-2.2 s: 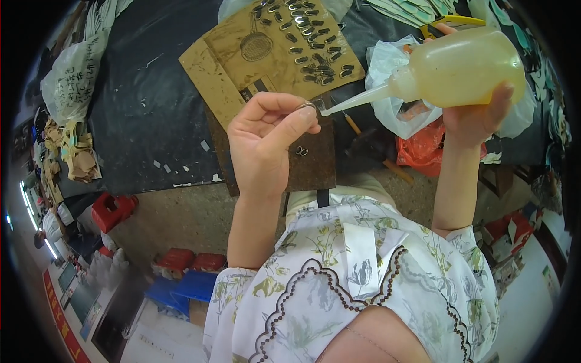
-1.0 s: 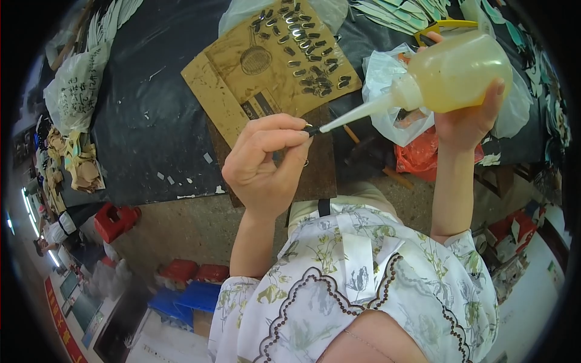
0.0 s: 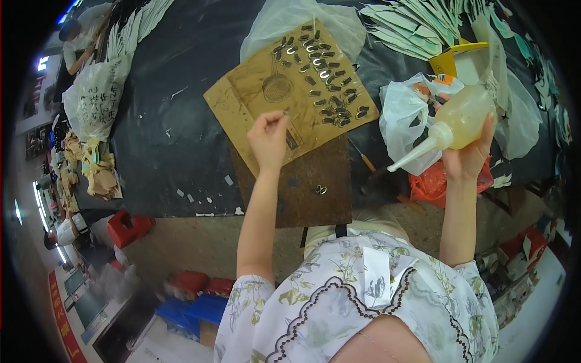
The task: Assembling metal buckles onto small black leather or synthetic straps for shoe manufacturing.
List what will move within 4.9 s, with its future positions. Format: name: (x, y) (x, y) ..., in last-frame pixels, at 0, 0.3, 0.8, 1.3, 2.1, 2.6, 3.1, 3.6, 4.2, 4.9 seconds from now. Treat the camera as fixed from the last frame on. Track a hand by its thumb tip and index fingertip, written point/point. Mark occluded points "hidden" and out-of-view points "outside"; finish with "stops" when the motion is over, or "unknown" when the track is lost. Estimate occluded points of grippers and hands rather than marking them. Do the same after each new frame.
squeeze bottle of yellow glue: (460, 120) (462, 116) (393, 108) (419, 83) (473, 96) (474, 95) (474, 95) (472, 100) (464, 130) (464, 122)
metal buckle with black strap: (286, 113) (290, 65) stops
metal buckle with black strap: hidden hidden hidden (286, 267) (350, 324) (364, 314) (366, 322) (371, 315) (289, 125) (295, 97)
left hand: (288, 116)/(285, 114) (287, 74)/(288, 71) (365, 103)/(364, 98) (312, 113)/(308, 99) (329, 173)/(314, 148) (331, 170)/(318, 147) (322, 170)/(323, 171) (324, 172)/(326, 175) (293, 114)/(290, 112) (309, 184)/(310, 177)
right hand: (495, 115)/(464, 88) (491, 111)/(461, 87) (419, 88)/(393, 78) (458, 72)/(418, 54) (524, 117)/(499, 67) unknown

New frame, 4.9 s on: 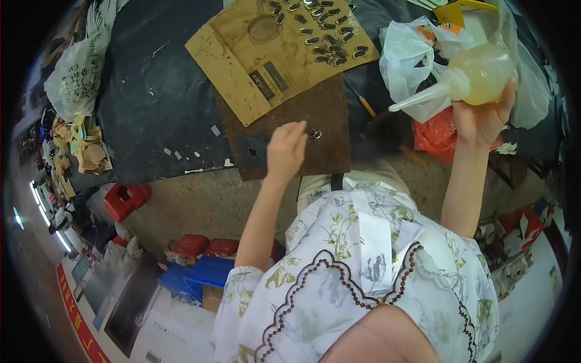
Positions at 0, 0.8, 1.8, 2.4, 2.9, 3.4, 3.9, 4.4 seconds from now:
squeeze bottle of yellow glue: (478, 76) (367, 45) (509, 46) (499, 49) (499, 43) (506, 42) (490, 52) (476, 61)
metal buckle with black strap: (312, 132) (324, 50) (298, 110) (315, 119) (324, 122) (330, 113) (326, 120) (257, 68)
left hand: (302, 135)/(303, 127) (311, 55)/(319, 47) (281, 93)/(284, 83) (290, 89)/(293, 76) (301, 89)/(299, 79) (311, 103)/(301, 95) (308, 105)/(301, 98) (256, 74)/(256, 74)
right hand: (513, 82)/(490, 55) (406, 23)/(361, 17) unknown

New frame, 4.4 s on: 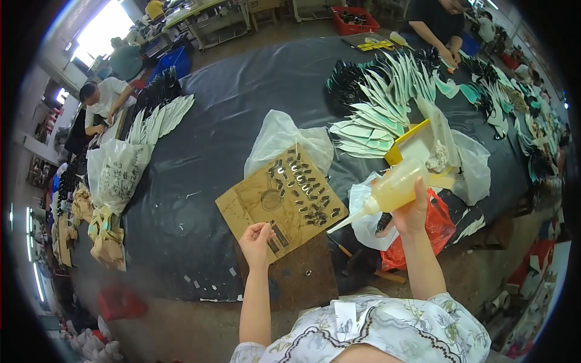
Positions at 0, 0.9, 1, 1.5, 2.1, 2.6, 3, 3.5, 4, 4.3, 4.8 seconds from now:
squeeze bottle of yellow glue: (397, 187) (444, 193) (423, 192) (398, 191) (400, 194) (400, 193) (405, 192) (407, 187) (404, 183) (402, 184) (419, 193)
metal buckle with black strap: (271, 223) (286, 195) stops
metal buckle with black strap: (309, 272) (309, 272) (309, 272) (293, 235) (304, 236) (303, 236) (302, 232) (310, 244) (309, 244) (310, 241) (289, 202)
left hand: (267, 225)/(267, 225) (283, 228)/(282, 226) (293, 255)/(292, 251) (296, 239)/(294, 232) (294, 234)/(294, 230) (295, 234)/(295, 230) (297, 236)/(293, 230) (303, 247)/(303, 248) (304, 249)/(303, 251) (302, 247)/(302, 249) (285, 207)/(285, 204)
right hand: (421, 179)/(407, 164) (467, 192)/(450, 176) (451, 189)/(436, 176) (423, 182)/(405, 172) (433, 199)/(421, 167) (434, 199)/(421, 165) (438, 194)/(423, 167) (442, 185)/(427, 158) (439, 177)/(419, 154) (439, 177)/(418, 155) (445, 182)/(429, 170)

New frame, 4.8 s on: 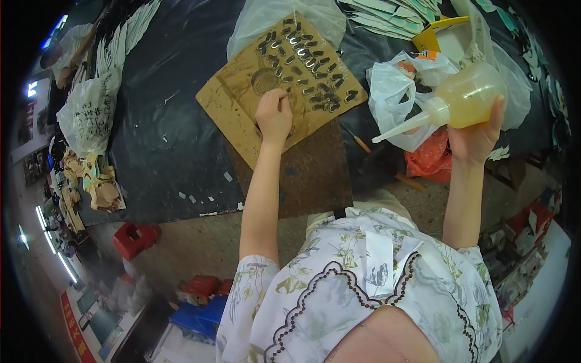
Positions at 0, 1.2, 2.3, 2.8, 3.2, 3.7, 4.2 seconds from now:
squeeze bottle of yellow glue: (465, 98) (431, 109) (375, 44) (385, 45) (388, 49) (384, 43) (384, 43)
crumpled white rag: (475, 62) (475, 62) (447, 15) (391, 28) (387, 32) (396, 27) (410, 24)
left hand: (284, 98)/(284, 95) (452, 140)/(437, 71) (387, 53)/(370, 34) (394, 52)/(381, 34) (393, 55)/(379, 38) (290, 94)/(269, 75) (265, 242)/(256, 253)
right hand: (500, 98)/(479, 74) (457, 109)/(422, 95) (460, 26)/(456, 10) (409, 34)/(401, 20) (401, 33)/(401, 23) (396, 31)/(408, 8) (405, 53)/(425, 17)

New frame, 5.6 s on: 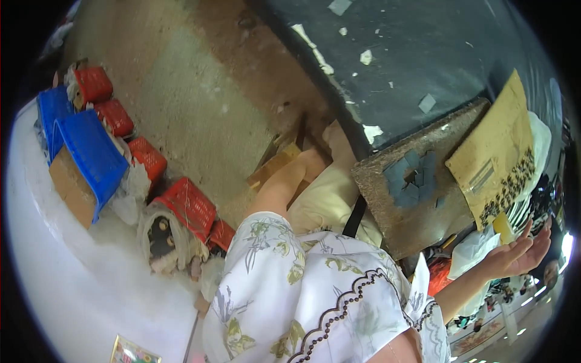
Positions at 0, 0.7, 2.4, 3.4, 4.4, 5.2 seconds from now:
wooden stool: (277, 165) (290, 144) hidden hidden hidden hidden
left hand: (316, 182)/(317, 170) (319, 162)/(319, 157) (380, 183)/(378, 168) (391, 213)/(393, 209) (389, 158)/(391, 159) (366, 269)/(366, 269)
right hand: (532, 242)/(546, 240) (457, 307)/(467, 309) (326, 193)/(319, 190) (307, 220)/(308, 217) (304, 209)/(297, 206) (340, 263)/(339, 260)

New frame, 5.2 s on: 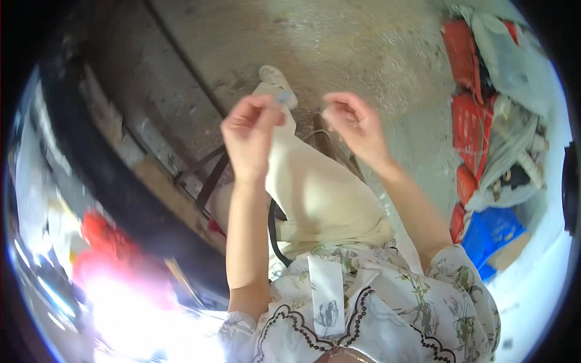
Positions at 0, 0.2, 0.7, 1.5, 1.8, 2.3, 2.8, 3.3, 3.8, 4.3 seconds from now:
small gray patch: (282, 96) (260, 198) (255, 284) (262, 322) (264, 331) stops
left hand: (254, 102)/(253, 97) (261, 208)/(257, 202) (258, 287)/(254, 285) (263, 336)/(258, 339) (329, 313)/(327, 311) (346, 288)/(339, 287) (404, 235)/(396, 236) (410, 282)/(401, 285) (375, 286)/(367, 288) (379, 285)/(375, 283)
right hand: (329, 119)/(329, 111) (264, 204)/(265, 202) (258, 286)/(254, 286) (254, 339)/(257, 335) (241, 334)/(237, 333) (337, 284)/(334, 280) (334, 274)/(334, 273) (331, 285)/(323, 283) (333, 294)/(327, 282) (378, 309)/(379, 308)

